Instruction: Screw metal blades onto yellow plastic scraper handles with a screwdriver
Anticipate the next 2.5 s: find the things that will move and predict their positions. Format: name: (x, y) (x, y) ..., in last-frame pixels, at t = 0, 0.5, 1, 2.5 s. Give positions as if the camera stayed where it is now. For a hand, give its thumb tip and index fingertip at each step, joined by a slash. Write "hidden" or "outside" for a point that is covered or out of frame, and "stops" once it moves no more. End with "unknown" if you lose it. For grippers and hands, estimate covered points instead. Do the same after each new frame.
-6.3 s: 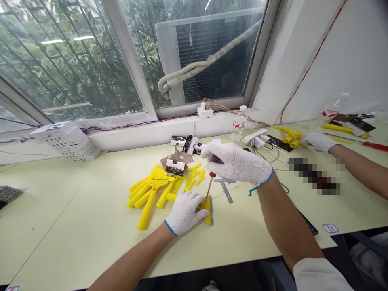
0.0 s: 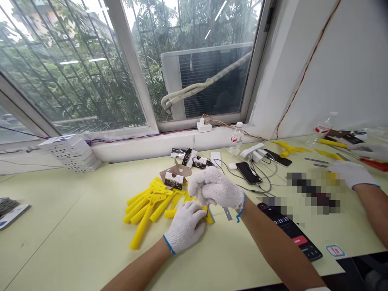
left hand: (201, 222)/(206, 217) (201, 223)/(209, 216) (203, 220)/(206, 216) (203, 214)/(207, 211)

